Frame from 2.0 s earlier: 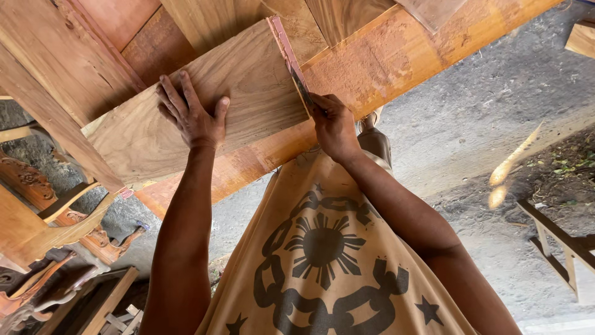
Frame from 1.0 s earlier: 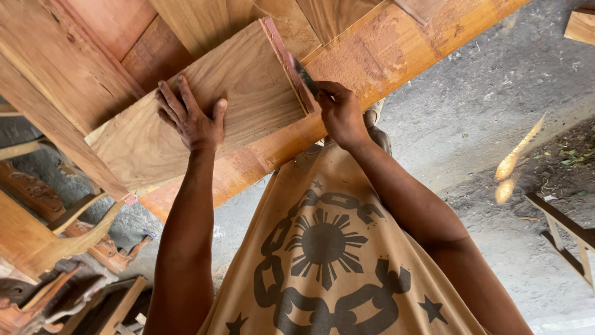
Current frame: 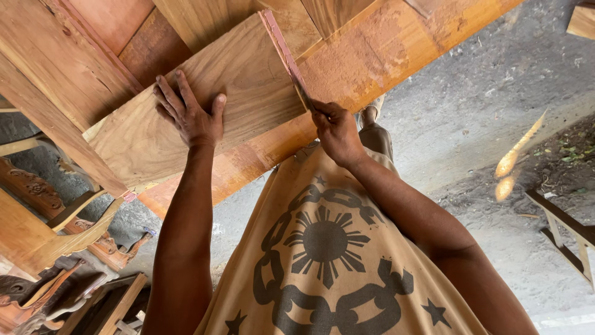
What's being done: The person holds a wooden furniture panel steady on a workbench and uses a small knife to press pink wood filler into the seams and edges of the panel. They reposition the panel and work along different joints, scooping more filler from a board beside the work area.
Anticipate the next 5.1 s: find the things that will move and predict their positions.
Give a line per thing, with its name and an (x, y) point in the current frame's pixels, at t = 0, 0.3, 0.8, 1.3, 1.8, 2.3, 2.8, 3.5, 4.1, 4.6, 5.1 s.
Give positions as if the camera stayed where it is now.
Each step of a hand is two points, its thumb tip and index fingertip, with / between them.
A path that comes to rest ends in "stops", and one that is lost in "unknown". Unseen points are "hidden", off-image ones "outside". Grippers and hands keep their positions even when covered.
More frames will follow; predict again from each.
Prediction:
small putty knife: (305, 97) (306, 89) (311, 104) (316, 105) (310, 115) (310, 119) (318, 126) (324, 122) (329, 129) (320, 133) (326, 123)
right hand: (316, 111)/(309, 100) (321, 105)/(309, 97) (322, 121)/(315, 109) (325, 119)/(318, 108) (322, 128)/(314, 117) (321, 139)/(315, 121) (329, 142)/(318, 127) (334, 138)/(325, 127) (344, 148)/(337, 134) (330, 153)/(326, 137) (336, 138)/(327, 131)

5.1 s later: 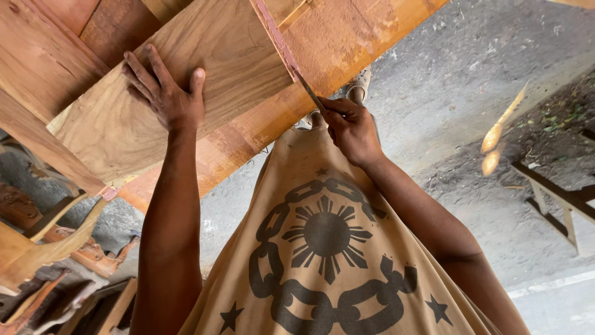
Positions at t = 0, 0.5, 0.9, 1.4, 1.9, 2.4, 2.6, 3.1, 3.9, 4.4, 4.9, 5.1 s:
small putty knife: (314, 98) outside outside outside outside (196, 96) (167, 141) (150, 173) (147, 182) (51, 136) (56, 143) (19, 122)
light wooden plank: (177, 82) (160, 94) (157, 90) (171, 93) (162, 82) (146, 108) stops
left hand: (205, 70)/(148, 46) (206, 66)/(154, 47) (235, 90)/(194, 78) (235, 62)/(183, 45) (250, 86)/(221, 61) (147, 181)/(126, 172) (166, 224)/(154, 218) (182, 249)/(186, 244) outside outside unknown
right hand: (326, 113)/(316, 106) outside outside outside outside (219, 114)/(211, 110) (183, 152)/(179, 146) (163, 185)/(160, 176) (148, 194)/(150, 187) (61, 155)/(54, 143) (47, 154)/(48, 143) (18, 140)/(14, 127)

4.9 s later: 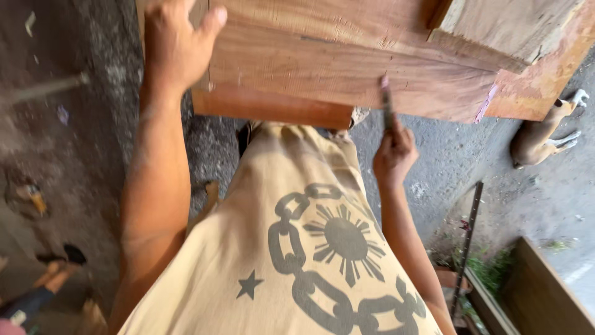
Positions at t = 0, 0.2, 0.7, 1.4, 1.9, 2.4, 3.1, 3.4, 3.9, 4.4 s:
small putty knife: (388, 108) (352, 104) (361, 89) (469, 127) (479, 118) (491, 108) (472, 89) (484, 99) (442, 94) (488, 102)
light wooden plank: (507, 28) (507, 28) (507, 28) outside outside (497, 0) outside outside outside (492, 6)
right hand: (381, 132)/(381, 112) (356, 131)/(356, 109) (355, 117)/(353, 95) (446, 150)/(463, 138) (461, 136)/(473, 127) (468, 132)/(486, 120) (442, 112)/(458, 98) (451, 122)/(479, 105) (425, 121)/(445, 103) (471, 119)/(486, 107)

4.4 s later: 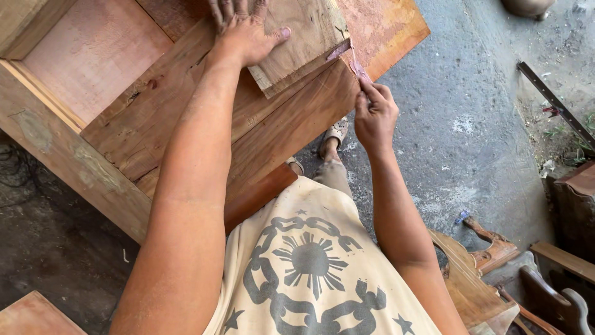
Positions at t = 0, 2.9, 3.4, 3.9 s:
small putty knife: (360, 74) (299, 105) (339, 96) (319, 94)
light wooden plank: (293, 39) (297, 60) stops
left hand: (289, 31)/outside (284, 39)/(254, 46) unknown
right hand: (362, 93)/(363, 77) (311, 130)/(304, 114) (347, 118)/(348, 97) (331, 126)/(325, 102)

